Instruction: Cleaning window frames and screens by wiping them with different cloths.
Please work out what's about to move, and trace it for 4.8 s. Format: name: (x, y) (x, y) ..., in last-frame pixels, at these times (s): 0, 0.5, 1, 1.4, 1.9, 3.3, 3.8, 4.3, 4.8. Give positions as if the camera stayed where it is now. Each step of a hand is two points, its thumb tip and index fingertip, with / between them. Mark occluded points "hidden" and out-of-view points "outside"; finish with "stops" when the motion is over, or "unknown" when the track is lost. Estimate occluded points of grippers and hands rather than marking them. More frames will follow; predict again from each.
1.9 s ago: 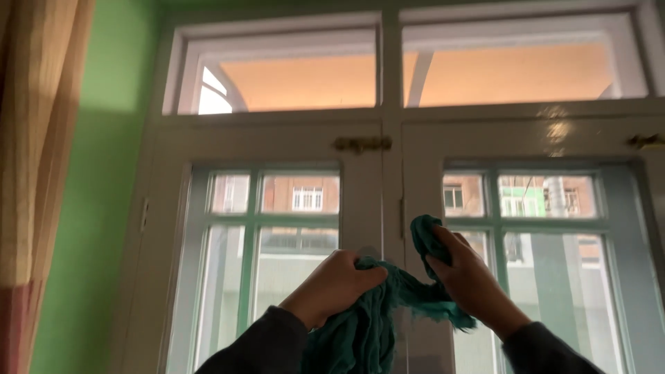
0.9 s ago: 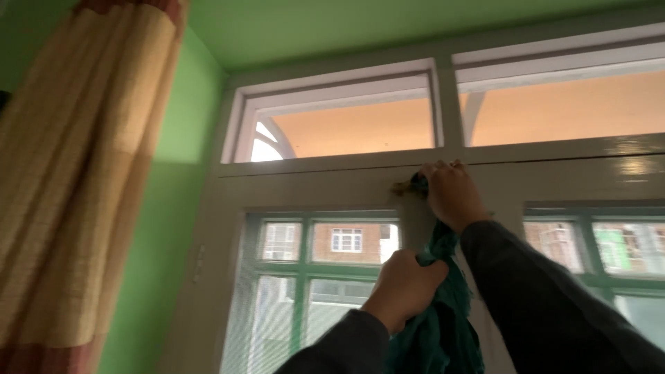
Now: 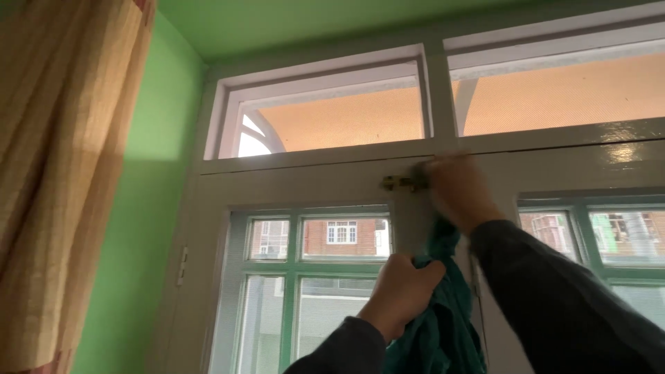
teal cleaning cloth: (447, 301) (465, 313) (449, 373) outside outside outside outside outside outside
left hand: (441, 265)/(424, 280) (448, 273)/(419, 292) (408, 315)/(385, 338) (534, 368)/outside outside outside outside outside outside
right hand: (446, 176)/(437, 183) (446, 184)/(428, 169) (507, 217)/(505, 214) (641, 291)/(600, 274) outside outside outside outside outside

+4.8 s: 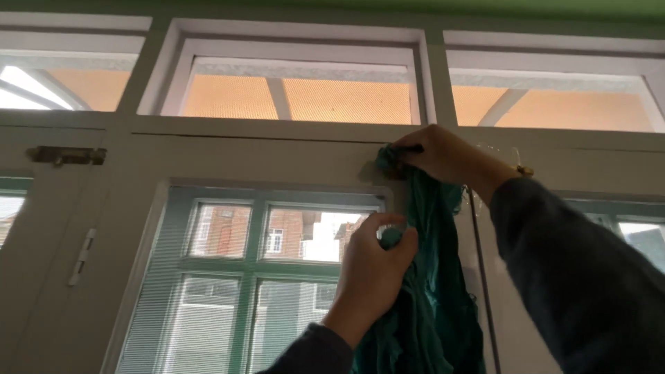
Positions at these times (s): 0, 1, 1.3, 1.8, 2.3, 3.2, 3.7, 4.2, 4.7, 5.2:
teal cleaning cloth: (428, 275) (428, 280) (535, 287) (534, 302) (523, 297) outside hidden hidden hidden hidden
left hand: (415, 231)/(408, 223) (399, 225)/(396, 219) (451, 224)/(440, 217) (478, 230)/(467, 226) (494, 231)/(480, 227) outside unknown
right hand: (403, 157)/(390, 148) (442, 150)/(423, 148) (548, 122)/(533, 114) (532, 154)/(513, 150) (509, 157)/(489, 151) outside unknown

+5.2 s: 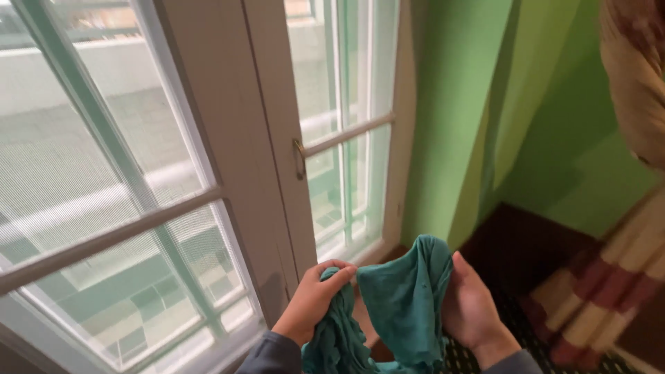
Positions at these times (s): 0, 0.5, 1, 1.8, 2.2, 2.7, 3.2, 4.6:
teal cleaning cloth: (395, 306) (350, 272) (358, 101) outside outside outside outside outside
left hand: (356, 264)/(357, 275) (267, 203)/(276, 213) (250, 45)/(250, 55) outside outside outside outside outside
right hand: (454, 255)/(419, 258) (373, 220)/(364, 221) (362, 41)/(356, 20) outside outside outside outside outside

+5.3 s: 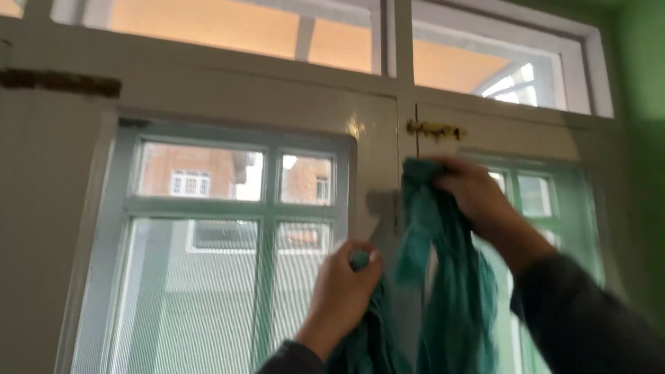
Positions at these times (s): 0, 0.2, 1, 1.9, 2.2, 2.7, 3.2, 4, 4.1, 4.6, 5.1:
teal cleaning cloth: (442, 286) (442, 370) outside hidden hidden hidden hidden outside outside hidden hidden
left hand: (379, 253)/(377, 258) (404, 345)/(403, 343) outside outside unknown
right hand: (438, 182)/(419, 161) (448, 302)/(432, 286) outside outside outside outside outside outside outside outside outside

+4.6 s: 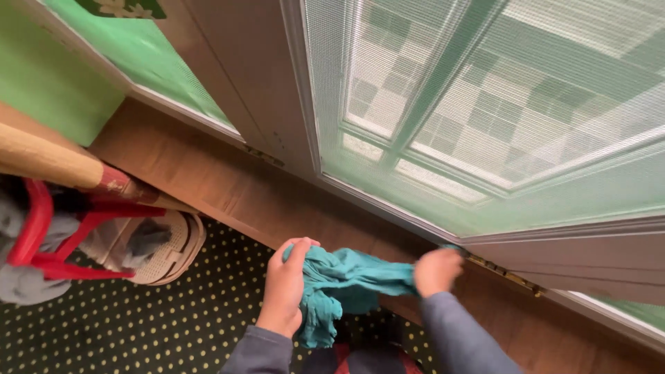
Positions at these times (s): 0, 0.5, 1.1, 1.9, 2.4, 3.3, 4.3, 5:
teal cleaning cloth: (345, 280) (361, 276) (387, 278) (390, 267) (389, 268) (400, 275) (409, 281) (411, 280)
left hand: (307, 239)/(317, 250) (328, 229)/(334, 241) (380, 229)/(384, 241) (392, 223)/(394, 231) (388, 225)/(391, 234) (402, 240)/(405, 252) (430, 249)/(432, 258) (406, 248)/(408, 257)
right hand: (435, 261)/(448, 257) (467, 281)/(494, 269) (467, 286)/(482, 272) (470, 298)/(478, 271) (460, 287)/(466, 265) (497, 289)/(518, 286) (473, 291)/(476, 284) (506, 298)/(509, 289)

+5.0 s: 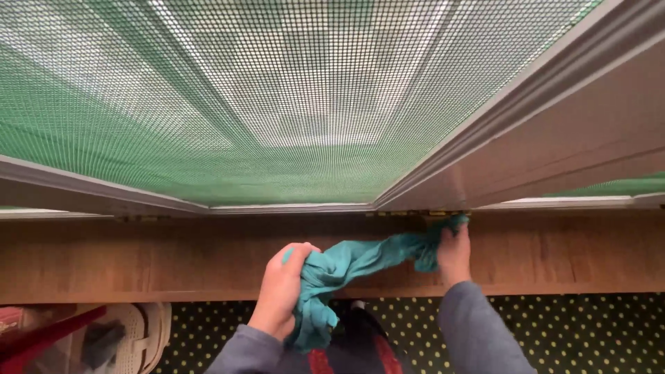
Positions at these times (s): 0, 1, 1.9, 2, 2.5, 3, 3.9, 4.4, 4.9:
teal cleaning cloth: (348, 266) (347, 268) (318, 282) (292, 286) (127, 310) (102, 300) (114, 298) (117, 300) (206, 315)
left hand: (312, 250)/(318, 258) (296, 255)/(303, 263) (260, 251)/(269, 260) (227, 258)/(239, 265) (37, 317)/(44, 315) outside outside/(2, 311) (23, 283)/(37, 290) (114, 277)/(127, 287)
right hand: (448, 231)/(449, 221) (454, 233)/(463, 222) (378, 260)/(366, 237) (348, 254)/(334, 229) (192, 229)/(171, 218) (220, 224)/(191, 207) (223, 223)/(206, 211) (198, 242)/(182, 225) (271, 285)/(264, 279)

